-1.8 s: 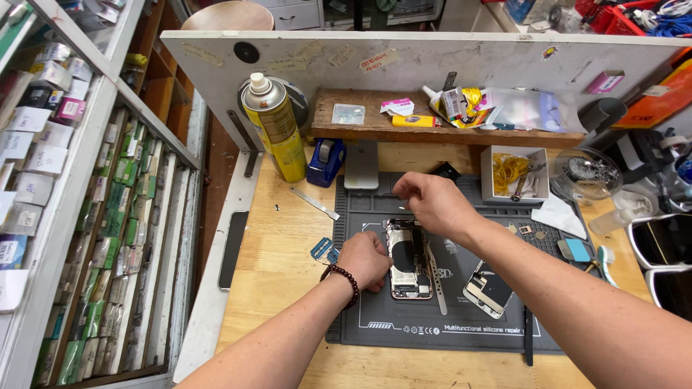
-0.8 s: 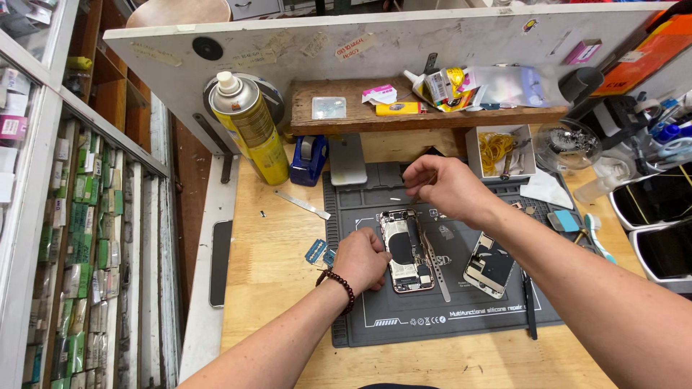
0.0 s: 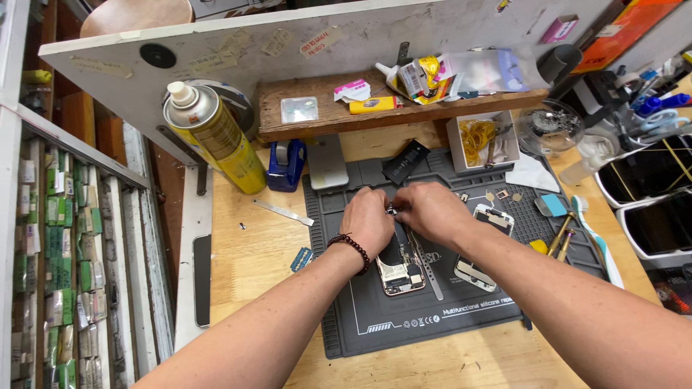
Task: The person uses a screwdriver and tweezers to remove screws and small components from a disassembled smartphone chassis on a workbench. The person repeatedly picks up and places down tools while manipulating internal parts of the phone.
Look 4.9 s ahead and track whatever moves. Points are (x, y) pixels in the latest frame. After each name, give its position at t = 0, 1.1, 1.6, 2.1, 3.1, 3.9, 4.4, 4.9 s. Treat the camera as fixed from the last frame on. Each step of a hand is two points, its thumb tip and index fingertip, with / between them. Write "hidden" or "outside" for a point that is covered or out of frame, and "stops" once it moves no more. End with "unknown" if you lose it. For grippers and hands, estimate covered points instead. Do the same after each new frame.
copper-colored precision screwdriver: hidden hidden hidden hidden hidden (450, 212) (457, 213) (431, 192)
left hand: (386, 217)/(384, 210) (383, 193)/(384, 201) (325, 206)/(324, 211) (293, 211)/(296, 215) (320, 220)/(319, 221) (372, 226)/(368, 224) (391, 216)/(389, 214) (395, 215)/(389, 209)
right hand: (400, 217)/(398, 206) (401, 197)/(404, 192) (374, 163)/(373, 156) (355, 153)/(353, 150) (334, 213)/(331, 214) (463, 174)/(449, 187) (458, 202)/(456, 201) (424, 188)/(428, 177)

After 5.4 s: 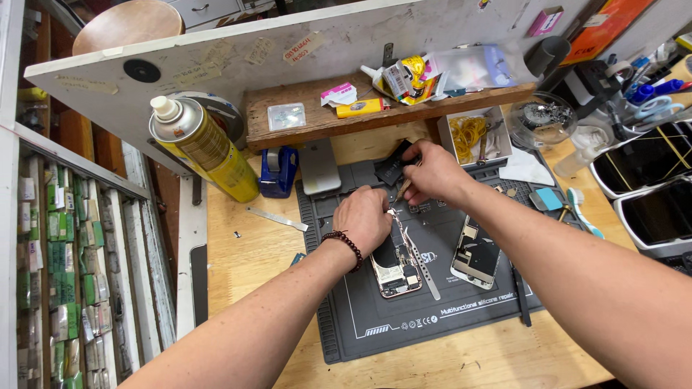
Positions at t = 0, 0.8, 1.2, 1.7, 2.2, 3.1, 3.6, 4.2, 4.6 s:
silver perforated tweezers: (421, 266) (421, 266) (421, 266) (421, 266) (418, 261) (413, 252) (410, 245) (412, 247) (393, 228)
copper-colored precision screwdriver: (405, 186) (415, 186) (446, 187) (451, 207) (413, 246) (350, 275) (348, 250) stops
small black phone component: hidden (390, 210) (377, 193) (361, 173) stops
left hand: (386, 216)/(383, 211) (381, 214)/(380, 210) (360, 179)/(361, 180) (355, 181)/(350, 181) (392, 269)/(389, 263) (366, 310)/(349, 323) (385, 278)/(371, 256) (374, 280)/(361, 233) (375, 283)/(361, 235)
right hand: (406, 171)/(403, 159) (421, 173)/(421, 159) (449, 175)/(451, 162) (453, 199)/(458, 182) (402, 242)/(410, 220) (415, 248)/(409, 247) (414, 259)/(424, 250) (414, 254)/(424, 251) (402, 235)/(399, 223)

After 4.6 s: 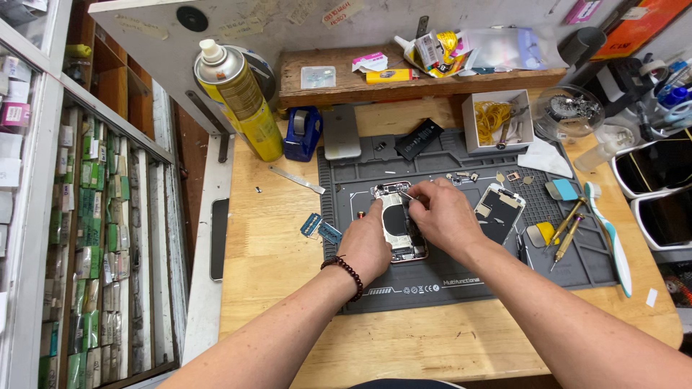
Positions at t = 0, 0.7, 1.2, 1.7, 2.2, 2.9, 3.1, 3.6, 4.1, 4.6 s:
right hand: (416, 202)/(414, 193) (404, 208)/(406, 200) (401, 207)/(406, 199) (401, 205)/(405, 201) (401, 204)/(408, 198) (400, 207)/(407, 202) (401, 205)/(407, 200) (404, 204)/(410, 198) (403, 203)/(409, 199) (418, 190)/(417, 184)

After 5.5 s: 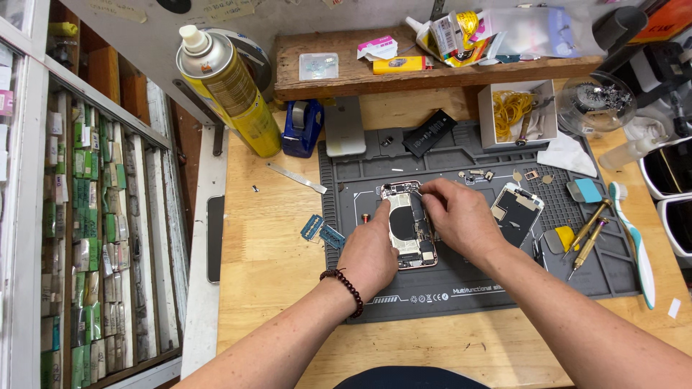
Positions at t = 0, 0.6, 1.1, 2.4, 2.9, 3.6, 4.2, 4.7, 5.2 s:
open smartphone chassis: (409, 225) (409, 225) (403, 224) (415, 198) (413, 200) (412, 204) (414, 207) (410, 209) (413, 215)
silver perforated tweezers: (421, 194) (414, 204) (412, 202) (429, 168) (431, 173) (439, 173) (438, 176) (437, 179) (464, 166)
left hand: (391, 250)/(381, 201) (389, 251)/(381, 200) (391, 250)/(382, 200) (408, 164)/(414, 175) (411, 166)/(412, 182) (410, 170)/(416, 184) (410, 171)/(417, 184) (408, 175)/(414, 185) (413, 180)/(414, 194)
right hand: (427, 196)/(425, 190) (416, 212)/(419, 203) (410, 207)/(416, 200) (433, 179)/(437, 174) (437, 183)/(438, 178) (445, 176)/(438, 170) (445, 180)/(439, 175) (442, 181)/(434, 181) (442, 179)/(453, 162)

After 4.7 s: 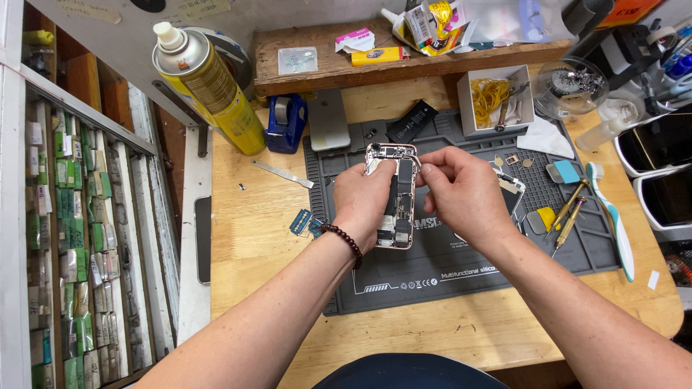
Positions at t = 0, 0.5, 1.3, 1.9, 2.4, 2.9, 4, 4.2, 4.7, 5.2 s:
open smartphone chassis: (395, 197) (398, 202) (400, 211) (403, 210) (402, 211) (397, 208) (398, 212) stops
silver perforated tweezers: (418, 165) (444, 152) (412, 182) (412, 180) (411, 179) (416, 173) stops
left hand: (391, 163)/(397, 174) (396, 168)/(398, 182) (391, 179)/(403, 192) (396, 178)/(399, 198) (394, 179)/(397, 198) (397, 176)/(396, 186) (405, 188)/(406, 191) (406, 188)/(406, 189) (402, 188)/(403, 196) (403, 169)/(402, 197)
right hand: (424, 167)/(416, 168) (423, 165)/(433, 148) (418, 190)/(422, 182) (413, 187)/(424, 183) (412, 184)/(423, 184) (420, 181)/(423, 171) (426, 174)/(428, 179) (426, 174)/(429, 178) (426, 177)/(429, 181) (422, 178)/(426, 181)

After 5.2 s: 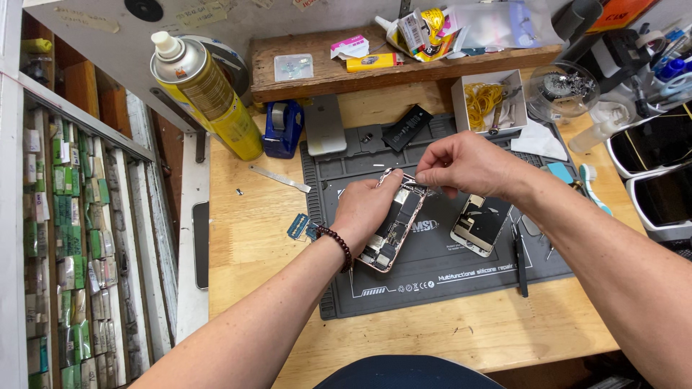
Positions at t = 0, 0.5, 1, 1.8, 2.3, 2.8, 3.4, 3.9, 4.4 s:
open smartphone chassis: (394, 220) (396, 223) (395, 224) (401, 232) (404, 231) (418, 232) stops
silver perforated tweezers: (412, 179) (414, 181) (412, 181) (440, 197) (438, 193) (442, 214) (448, 234) (443, 248) (446, 260)
left hand: (399, 172)/(398, 201) (387, 171)/(397, 199) (385, 178)/(397, 197) (397, 197)/(401, 206) (384, 205)/(394, 207) (395, 213)/(386, 199) (387, 211)/(391, 202) (415, 215)/(413, 222) (418, 213)/(415, 220)
right hand: (417, 181)/(421, 184) (422, 183)/(424, 186) (420, 181)/(423, 185) (429, 190)/(433, 199) (443, 197)/(439, 204) (437, 222)/(432, 219) (448, 247)/(446, 235) (441, 260)/(445, 243) (444, 266)/(444, 247)

